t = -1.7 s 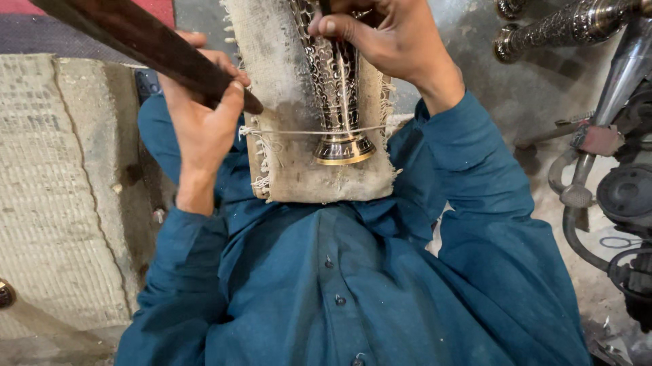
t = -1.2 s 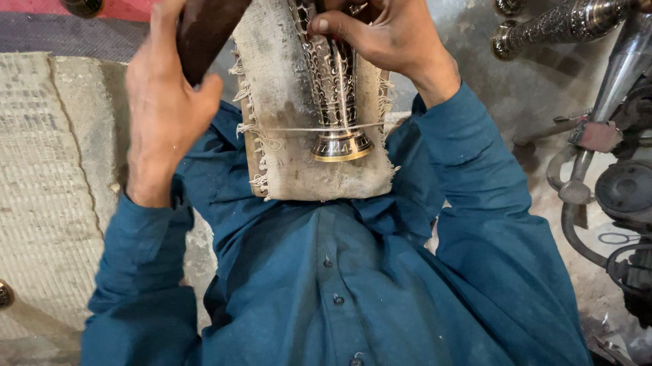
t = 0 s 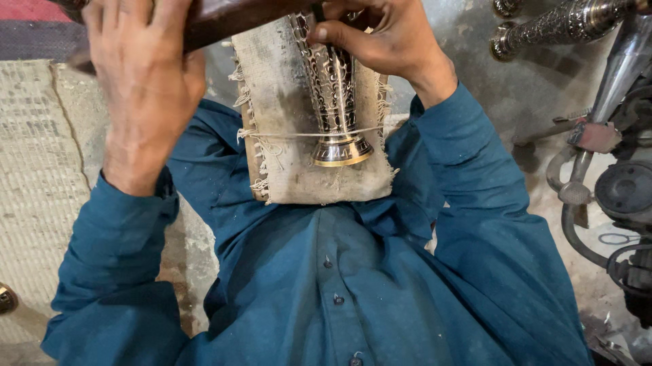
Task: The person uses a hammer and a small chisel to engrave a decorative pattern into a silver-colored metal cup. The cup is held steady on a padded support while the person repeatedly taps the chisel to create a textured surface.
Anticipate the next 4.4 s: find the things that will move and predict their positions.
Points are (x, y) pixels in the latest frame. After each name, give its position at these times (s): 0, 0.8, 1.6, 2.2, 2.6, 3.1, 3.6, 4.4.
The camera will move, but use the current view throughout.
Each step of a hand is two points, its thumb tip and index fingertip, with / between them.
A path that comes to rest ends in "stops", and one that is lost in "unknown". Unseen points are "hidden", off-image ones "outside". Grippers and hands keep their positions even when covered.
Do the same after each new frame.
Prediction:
dark wooden mallet stick: (219, 20) (226, 16) (206, 24) (214, 19) (174, 22) (146, 41) (195, 39) (209, 20)
small metal chisel: (318, 14) (317, 14) (297, 10) (295, 14) (304, 17) (316, 22) (308, 21) (307, 27)
left hand: (189, 60)/(181, 7) (197, 48)/outside (214, 69)/(183, 3) (194, 68)/outside (186, 72)/outside (219, 95)/(168, 48) (195, 87)/(157, 27) (192, 75)/outside
right hand: (322, 35)/(325, 25) (323, 35)/(318, 20) (310, 30)/(309, 21) (305, 40)/(310, 23) (323, 15)/(317, 15) (321, 41)/(313, 25) (314, 49)/(308, 22) (312, 49)/(311, 28)

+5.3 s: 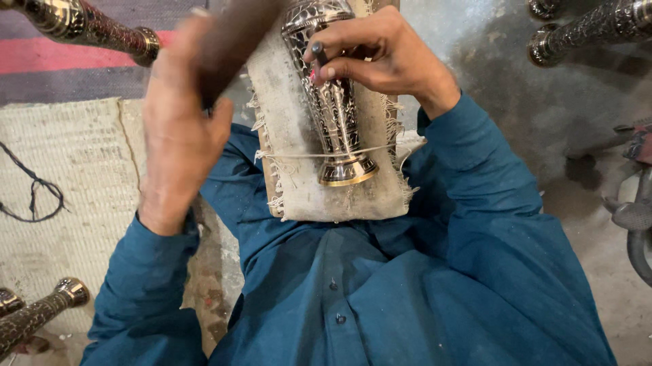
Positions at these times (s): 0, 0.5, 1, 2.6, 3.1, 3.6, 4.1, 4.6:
dark wooden mallet stick: (232, 46) (239, 59) (239, 53) (230, 51) outside outside outside outside
small metal chisel: (320, 57) (324, 57) (325, 50) (369, 43) (370, 45) (364, 46) stops
left hand: (210, 96)/(207, 34) (217, 94)/(205, 28) (217, 91)/(213, 13) (266, 101)/(237, 54) (224, 5)/outside outside outside outside
right hand: (323, 76)/(315, 57) (326, 75)/(319, 57) (326, 65)/(318, 50) (365, 45)/(373, 18) (363, 50)/(373, 24) (354, 53)/(369, 23) (356, 48)/(370, 19) (351, 52)/(365, 18)

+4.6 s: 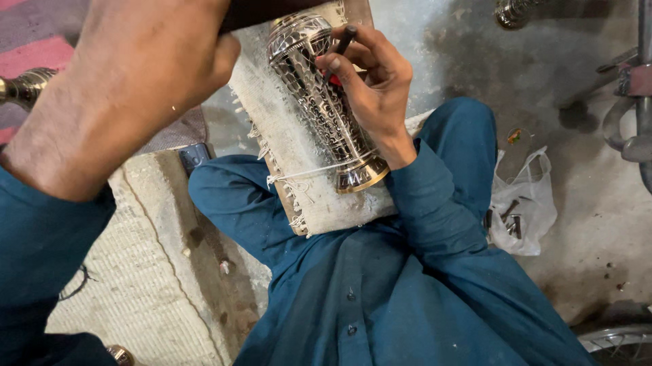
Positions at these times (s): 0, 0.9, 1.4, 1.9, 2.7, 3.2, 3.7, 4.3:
dark wooden mallet stick: (244, 12) (220, 12) (237, 12) (224, 13) (274, 130) (255, 164) (262, 144) (225, 139)
small metal chisel: (339, 51) (335, 48) (333, 48) (333, 47) (405, 59) (384, 66) (285, 83) (281, 75)
left hand: (207, 29)/(216, 6) (183, 31)/(190, 15) (188, 21)/(188, 8) (161, 29)/(182, 9) (300, 172)/(294, 140) (395, 174)/(404, 167) (269, 163)/(247, 137) (265, 165)/(236, 143)
right hand: (332, 61)/(339, 27) (329, 61)/(336, 24) (328, 61)/(331, 28) (330, 60)/(334, 28) (402, 61)/(412, 42) (377, 69)/(375, 52) (298, 97)/(274, 75) (296, 90)/(274, 69)

